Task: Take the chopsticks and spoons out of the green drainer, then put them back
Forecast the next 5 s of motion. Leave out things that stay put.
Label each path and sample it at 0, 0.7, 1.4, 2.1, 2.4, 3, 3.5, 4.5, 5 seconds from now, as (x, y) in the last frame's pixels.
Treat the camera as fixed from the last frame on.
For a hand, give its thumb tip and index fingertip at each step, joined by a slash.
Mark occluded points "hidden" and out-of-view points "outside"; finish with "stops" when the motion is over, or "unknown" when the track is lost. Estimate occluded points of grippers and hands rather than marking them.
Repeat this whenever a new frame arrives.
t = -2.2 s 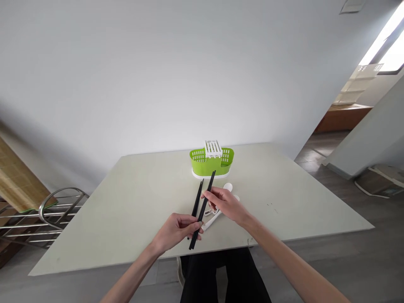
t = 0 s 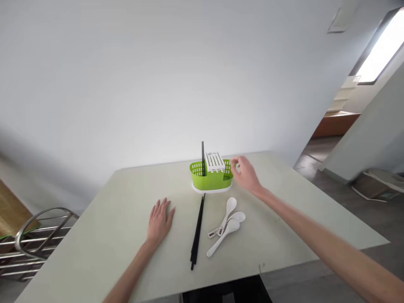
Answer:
pair of black chopsticks: (198, 231) (198, 231) (194, 217) (193, 210) (200, 214) (203, 203) (201, 157) (204, 160) (204, 160)
pair of black chopsticks: (197, 234) (197, 234) (197, 234) (197, 234) (197, 234) (197, 234) (197, 234) (197, 234) (202, 216)
left hand: (173, 210)/(170, 202) (196, 225)/(194, 226) (180, 225)/(180, 232) (194, 208)/(194, 208) (197, 209)/(198, 209) (195, 192)/(193, 193) (203, 152)/(200, 154) (191, 218)/(186, 218) (191, 228)/(194, 229)
right hand: (233, 163)/(229, 159) (238, 190)/(231, 181) (274, 207)/(266, 195) (212, 233)/(206, 246) (221, 239)/(213, 250) (234, 231)/(221, 226) (277, 212)/(273, 208) (276, 213)/(272, 210) (276, 215)/(272, 211)

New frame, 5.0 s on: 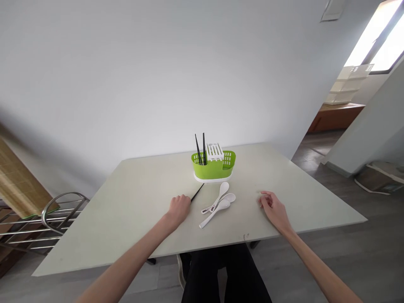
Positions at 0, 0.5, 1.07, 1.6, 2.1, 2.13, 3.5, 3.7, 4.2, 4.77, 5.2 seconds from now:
pair of black chopsticks: (194, 196) (168, 199) (179, 218) (187, 199) (185, 144) (187, 144) (192, 148) stops
white soup spoon: (220, 194) (220, 194) (220, 194) (220, 194) (220, 194) (220, 194) (220, 194) (220, 194) (213, 189) (192, 150) (192, 153)
left hand: (186, 207)/(189, 208) (169, 189)/(170, 190) (195, 213)/(196, 214) (187, 195)/(186, 200) (186, 141)/(182, 144) (188, 142)/(184, 145) (164, 192)/(163, 191) (165, 195)/(164, 194) (164, 197)/(164, 196) (161, 199)/(162, 198) (161, 199)/(162, 199)
right hand: (261, 196)/(260, 194) (220, 218)/(215, 210) (208, 218)/(202, 209) (213, 212)/(206, 217) (260, 191)/(260, 190) (259, 191)/(259, 190) (237, 191)/(235, 190) (229, 183)/(230, 185) (220, 176)/(221, 180) (195, 140)/(194, 143) (191, 155)/(189, 156)

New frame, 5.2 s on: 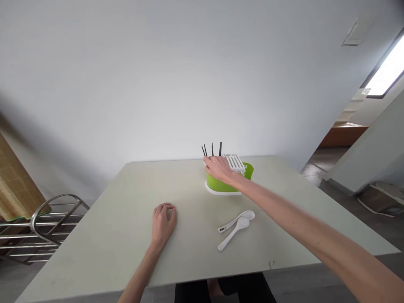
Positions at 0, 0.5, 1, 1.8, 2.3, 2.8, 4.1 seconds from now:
white soup spoon: (237, 220) (237, 220) (237, 220) (254, 187) (236, 157) (213, 166) (210, 161)
right hand: (209, 164)/(206, 164) (226, 177)/(220, 174) (258, 209)/(257, 212) (269, 184)/(263, 184) (255, 147)/(251, 147) (221, 166)/(215, 167) unknown

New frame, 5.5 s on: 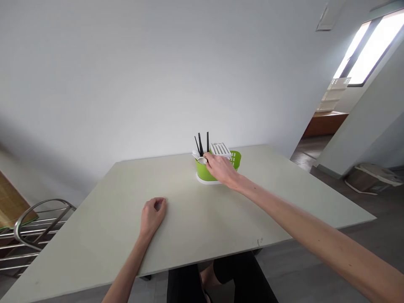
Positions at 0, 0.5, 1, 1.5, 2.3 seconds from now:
left hand: (165, 201)/(165, 202) (165, 201)/(165, 201) (194, 165)/(196, 154) (198, 165)/(203, 157) (178, 205)/(176, 195)
right hand: (209, 162)/(206, 160) (241, 170)/(237, 167) (233, 179)/(227, 168) (234, 182)/(227, 167) (243, 178)/(234, 164)

